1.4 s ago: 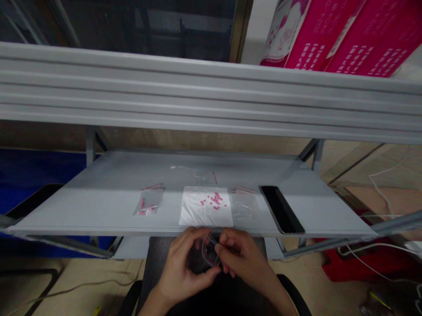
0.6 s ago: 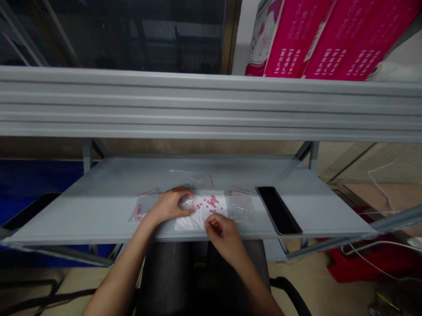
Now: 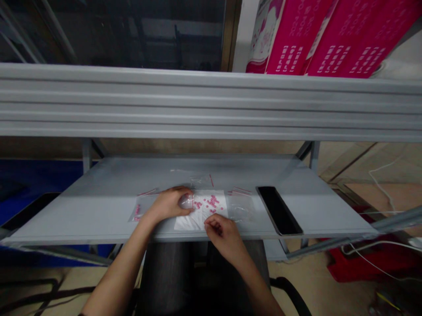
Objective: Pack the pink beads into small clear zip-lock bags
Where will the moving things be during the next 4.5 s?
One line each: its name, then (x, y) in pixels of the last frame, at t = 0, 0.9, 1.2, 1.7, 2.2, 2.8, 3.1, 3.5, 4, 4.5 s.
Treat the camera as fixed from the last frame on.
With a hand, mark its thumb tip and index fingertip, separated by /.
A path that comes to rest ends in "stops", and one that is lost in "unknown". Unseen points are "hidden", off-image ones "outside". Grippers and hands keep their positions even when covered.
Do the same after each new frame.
small clear zip-lock bag with red seal: (187, 202) (186, 200) (186, 200) (187, 200) (187, 201) (190, 213) (193, 229) (203, 250) stops
left hand: (192, 209)/(193, 195) (189, 207)/(193, 197) (187, 207)/(192, 196) (188, 206)/(192, 196) (188, 207)/(191, 196) (195, 218)/(190, 201) (200, 240)/(194, 218) (195, 234)/(194, 243) (196, 241)/(200, 226) (200, 237)/(203, 244)
right hand: (208, 226)/(205, 229) (208, 226)/(205, 230) (199, 220)/(192, 198) (199, 215)/(189, 199) (205, 218)/(196, 206) (200, 220)/(206, 203) (202, 231)/(203, 236) (211, 237)/(217, 248) (213, 240)/(214, 248) (212, 243)/(217, 256)

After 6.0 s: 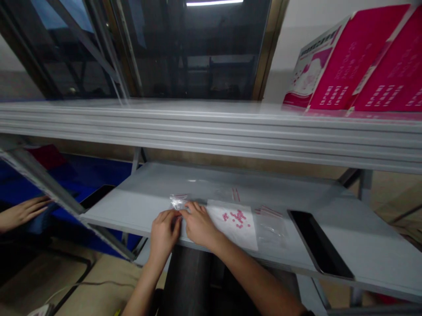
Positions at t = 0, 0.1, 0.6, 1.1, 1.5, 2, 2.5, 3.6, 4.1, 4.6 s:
small clear zip-lock bag with red seal: (179, 204) (179, 212) (232, 259) (236, 273) (235, 265) (236, 284) (238, 273) (216, 216) (218, 210) (218, 209)
left hand: (179, 218)/(181, 217) (177, 220)/(180, 218) (210, 274)/(221, 281) (212, 267)/(214, 256) (235, 287)/(225, 302) (230, 293)/(229, 313) (231, 299)/(224, 274) (218, 225)/(219, 210) (217, 219)/(220, 205) (216, 218)/(218, 205)
right hand: (187, 222)/(178, 216) (186, 227)/(178, 218) (243, 268)/(239, 278) (236, 286)/(242, 289) (222, 301)/(230, 306) (229, 294)/(231, 313) (241, 291)/(247, 303) (234, 252)/(231, 259) (233, 247)/(229, 244) (232, 242)/(229, 233)

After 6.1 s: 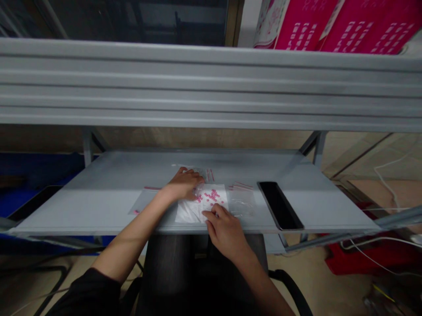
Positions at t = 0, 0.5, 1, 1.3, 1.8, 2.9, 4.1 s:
left hand: (195, 195)/(203, 186) (195, 195)/(204, 186) (194, 194)/(203, 185) (192, 195)/(202, 186) (196, 189)/(203, 185) (204, 185)/(204, 186) (204, 187)/(205, 187)
right hand: (210, 221)/(203, 215) (210, 222)/(203, 215) (211, 222)/(203, 214) (211, 222)/(203, 214) (210, 209)/(204, 204) (209, 211)/(203, 206) (209, 210)/(202, 194)

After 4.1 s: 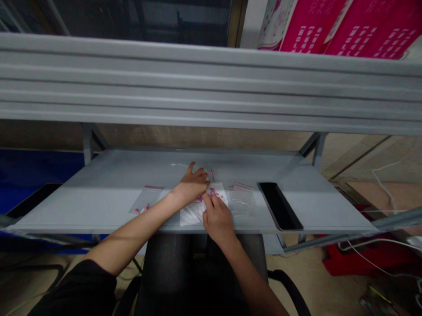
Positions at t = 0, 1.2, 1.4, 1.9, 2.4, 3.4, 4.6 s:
small clear zip-lock bag with red seal: (203, 183) (203, 182) (203, 182) (200, 184) (195, 192) (204, 253) (188, 255)
left hand: (204, 187)/(205, 186) (205, 187)/(204, 188) (204, 187)/(205, 187) (197, 192)/(205, 185) (202, 197)/(192, 180) (193, 234)/(195, 243) (182, 243)/(189, 245)
right hand: (209, 210)/(202, 194) (209, 210)/(203, 195) (209, 210)/(203, 193) (209, 210)/(204, 191) (214, 207)/(213, 197) (217, 234)/(219, 244) (207, 232)/(198, 244)

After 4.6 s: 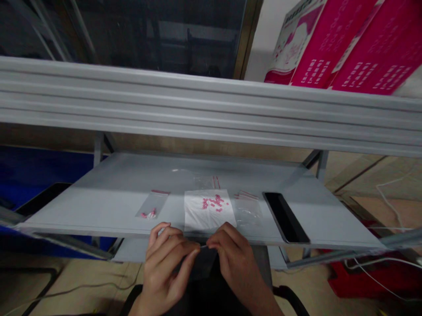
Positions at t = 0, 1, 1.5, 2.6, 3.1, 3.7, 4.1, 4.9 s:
small clear zip-lock bag with red seal: (202, 261) (206, 178) stops
small clear zip-lock bag with red seal: (152, 205) (153, 205) (155, 203) (209, 263) (207, 265) (211, 265) (212, 263) (206, 262)
left hand: (193, 249)/(201, 252) (153, 214)/(153, 204) (151, 211)/(152, 208) (211, 257)/(206, 276) (200, 276)/(200, 287) (222, 285)/(215, 246) (223, 275)/(217, 244) (214, 279)/(215, 244)
right hand: (216, 239)/(207, 251) (210, 181)/(212, 177) (208, 185)/(208, 178) (206, 270)/(214, 275) (220, 275)/(221, 281) (224, 268)/(227, 275) (223, 261)/(227, 272) (221, 269)/(208, 262)

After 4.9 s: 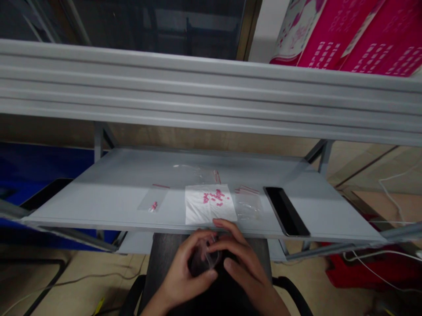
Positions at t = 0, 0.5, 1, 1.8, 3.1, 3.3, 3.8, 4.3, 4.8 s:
small clear zip-lock bag with red seal: (206, 254) (202, 252) (190, 207) (193, 192) stops
left hand: (214, 270)/(215, 237) (208, 260)/(214, 241) (194, 212)/(195, 196) (193, 198)/(197, 187) (192, 198)/(198, 188) (192, 199)/(198, 189) (191, 198)/(198, 188) (192, 199)/(198, 188) (191, 197)/(196, 186)
right hand: (221, 260)/(208, 253) (220, 255)/(213, 262) (215, 236)/(208, 221) (212, 241)/(204, 227) (213, 241)/(205, 227) (215, 240)/(205, 226) (202, 212)/(196, 192) (200, 212)/(198, 191) (214, 208)/(207, 197)

